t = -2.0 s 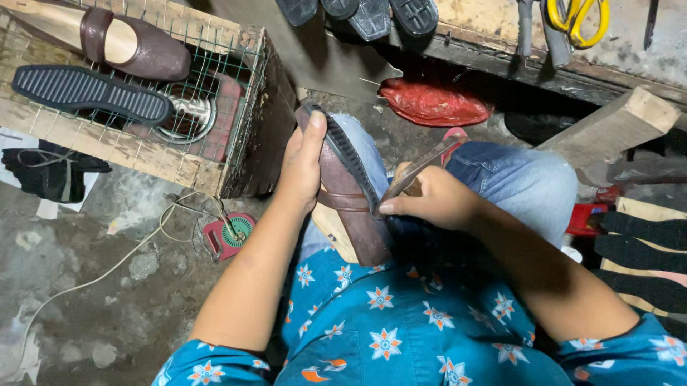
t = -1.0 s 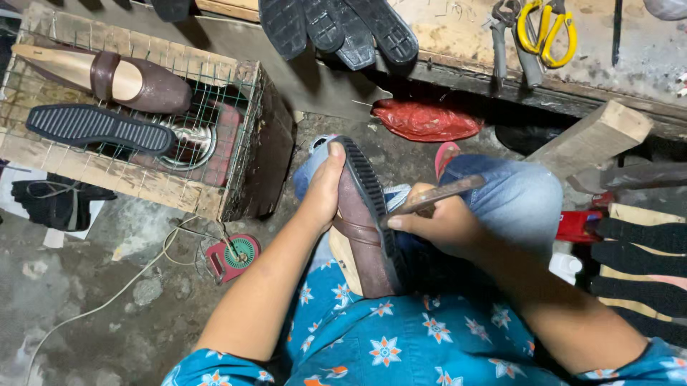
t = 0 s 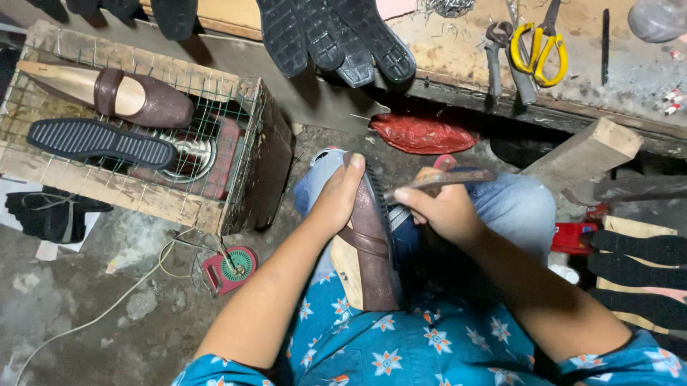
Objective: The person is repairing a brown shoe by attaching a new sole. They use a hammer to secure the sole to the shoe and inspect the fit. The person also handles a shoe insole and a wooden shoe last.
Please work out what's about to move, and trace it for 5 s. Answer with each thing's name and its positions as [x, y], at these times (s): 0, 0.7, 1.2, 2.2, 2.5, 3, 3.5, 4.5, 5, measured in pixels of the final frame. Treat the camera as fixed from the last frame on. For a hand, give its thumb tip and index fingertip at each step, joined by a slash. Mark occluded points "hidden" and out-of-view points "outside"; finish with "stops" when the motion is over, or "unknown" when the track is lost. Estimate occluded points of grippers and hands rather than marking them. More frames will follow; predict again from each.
brown shoe with black sole on wooden last: [365, 236] [365, 235] [360, 232] [397, 180] [390, 200] [346, 274] [328, 253] [325, 201] [329, 191]
hammer with wooden handle: [435, 183] [429, 177] [418, 158] [478, 206] [480, 215] [448, 321] [411, 329] [407, 253] [419, 234]
left hand: [356, 157]/[367, 158] [331, 152]/[368, 163] [338, 148]/[362, 173] [425, 233]/[396, 127] [408, 237]/[385, 157] [358, 273]/[297, 197] [311, 241]/[338, 240] [314, 201]/[338, 198] [335, 201]/[324, 185]
right hand: [395, 199]/[406, 205] [388, 197]/[400, 200] [376, 167]/[392, 169] [452, 196]/[459, 202] [429, 227]/[444, 226] [394, 338]/[409, 330] [366, 361]/[375, 347] [370, 266]/[382, 265] [377, 249]/[382, 249]

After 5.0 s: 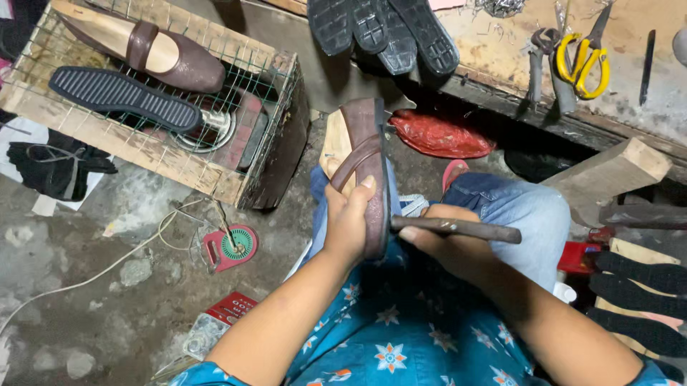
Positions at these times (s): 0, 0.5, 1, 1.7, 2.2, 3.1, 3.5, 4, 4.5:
brown shoe with black sole on wooden last: [361, 174] [364, 175] [429, 194] [444, 201] [441, 195] [437, 198] [435, 200] [443, 190] [451, 201]
hammer with wooden handle: [449, 227] [439, 215] [550, 230] [560, 219] [524, 173] [494, 156] [453, 136] [504, 230] [459, 231]
left hand: [368, 184]/[354, 167] [370, 190]/[355, 167] [345, 140]/[363, 124] [409, 137]/[396, 146] [405, 135]/[394, 143] [405, 138]/[396, 146] [400, 150]/[395, 152] [397, 183]/[387, 165] [403, 188]/[388, 174]
right hand: [404, 238]/[408, 238] [398, 225]/[406, 226] [502, 254]/[511, 207] [515, 232]/[525, 228] [481, 199]/[488, 192] [448, 184]/[459, 177] [420, 180]/[439, 163] [474, 257]/[476, 240] [462, 263]/[475, 244]

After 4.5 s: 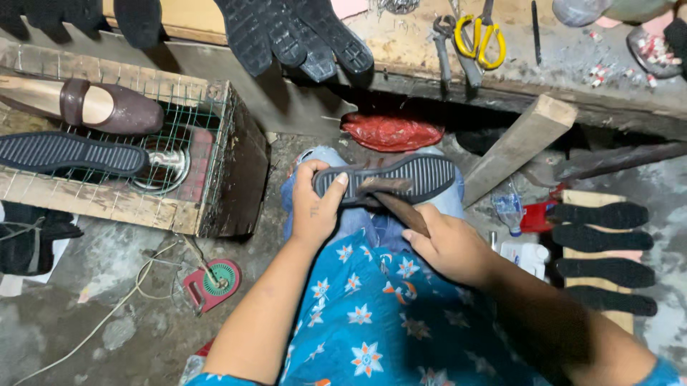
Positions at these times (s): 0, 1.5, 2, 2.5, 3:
hammer with wooden handle: [399, 206] [432, 193] [584, 242] [633, 170] [646, 225]
left hand: [341, 179]/[326, 169] [355, 172]/[343, 155] [379, 180]/[386, 153] [395, 203]/[415, 142] [402, 203]/[429, 144]
right hand: [407, 234]/[417, 215] [433, 227]/[448, 215] [498, 223]/[508, 205] [565, 215]/[561, 193] [590, 237]/[566, 226]

